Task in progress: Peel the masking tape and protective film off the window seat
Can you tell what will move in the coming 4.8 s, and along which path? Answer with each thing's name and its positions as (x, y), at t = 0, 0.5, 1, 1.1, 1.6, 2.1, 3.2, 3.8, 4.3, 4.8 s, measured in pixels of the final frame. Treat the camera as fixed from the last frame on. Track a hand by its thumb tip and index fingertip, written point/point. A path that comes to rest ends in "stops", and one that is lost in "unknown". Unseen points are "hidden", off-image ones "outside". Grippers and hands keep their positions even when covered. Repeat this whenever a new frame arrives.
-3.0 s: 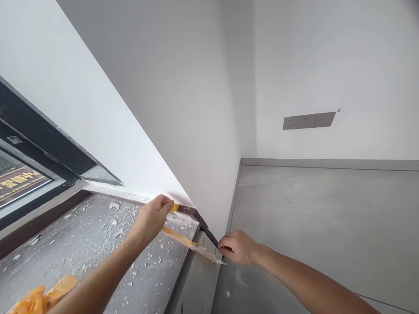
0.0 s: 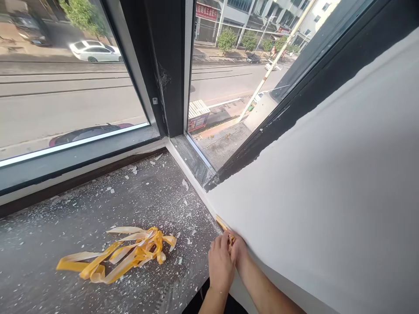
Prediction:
long yellow masking tape strip: (223, 225) (214, 221) (215, 220) (215, 219) (210, 245) (213, 247) (206, 253) (204, 243) stops
left hand: (233, 242)/(228, 233) (216, 223)/(217, 223) (215, 221)/(216, 224) (215, 221)/(216, 224) (214, 222)/(216, 225) (214, 222)/(215, 224) (213, 222)/(214, 226) (212, 221)/(212, 226) (215, 215)/(212, 223) (212, 218)/(211, 219)

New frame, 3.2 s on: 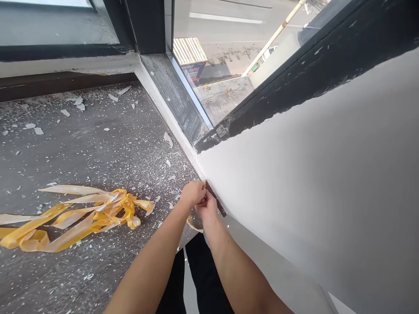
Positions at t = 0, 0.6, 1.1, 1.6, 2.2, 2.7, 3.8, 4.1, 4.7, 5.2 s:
long yellow masking tape strip: (192, 222) (189, 211) (188, 209) (191, 211) (191, 207) (192, 192) (173, 202) (165, 210) (170, 201) (174, 194)
left hand: (203, 189)/(203, 193) (202, 188)/(201, 193) (206, 182)/(202, 191) (202, 185)/(201, 185) (201, 184)/(199, 185) (198, 182)/(195, 183) (185, 172)/(180, 176) (182, 181)/(177, 182) (175, 170)/(173, 178) (178, 166)/(174, 172)

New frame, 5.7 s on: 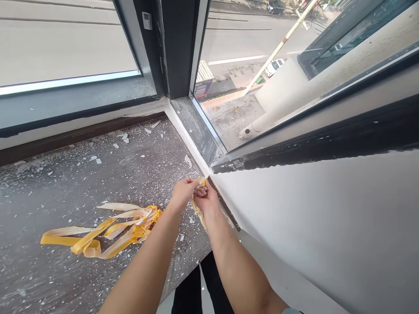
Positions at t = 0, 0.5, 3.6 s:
long yellow masking tape strip: (195, 202) (190, 194) outside
right hand: (206, 182)/(207, 189) (201, 178)/(202, 185) (55, 87)/(31, 94)

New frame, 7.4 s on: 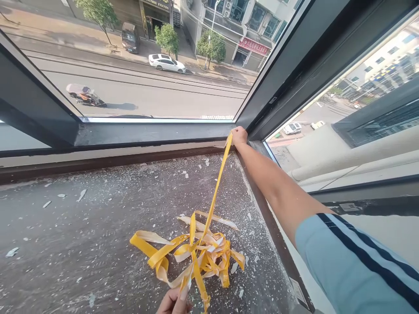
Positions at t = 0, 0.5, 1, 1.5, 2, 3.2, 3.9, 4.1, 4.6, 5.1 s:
long yellow masking tape strip: (211, 214) (206, 216) (209, 221) (195, 253) (198, 245) (206, 225) (203, 218) stops
right hand: (234, 131)/(232, 133) (234, 129)/(232, 131) (228, 138)/(227, 138) (218, 262)/(213, 266) (219, 263)/(216, 266) (215, 205)/(214, 204) (215, 143)/(216, 147) stops

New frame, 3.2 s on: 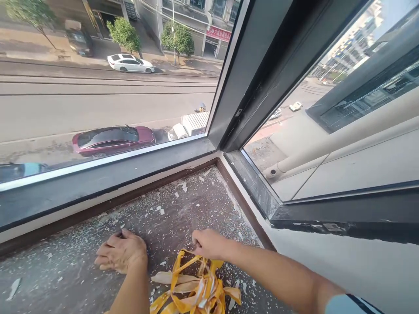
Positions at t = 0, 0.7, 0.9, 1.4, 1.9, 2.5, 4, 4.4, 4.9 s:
long yellow masking tape strip: (193, 266) (188, 259) stops
right hand: (196, 248)/(195, 246) (187, 167)/(190, 169) stops

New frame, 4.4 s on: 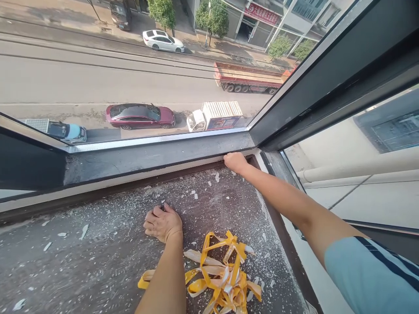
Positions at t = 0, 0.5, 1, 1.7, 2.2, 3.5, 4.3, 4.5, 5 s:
right hand: (227, 160)/(228, 162) (226, 159)/(228, 161) (225, 161)/(228, 165) (224, 160)/(226, 162) (224, 161)/(226, 162) (226, 159)/(227, 161) (230, 159)/(228, 162) (228, 161)/(228, 161) (236, 157)/(235, 158)

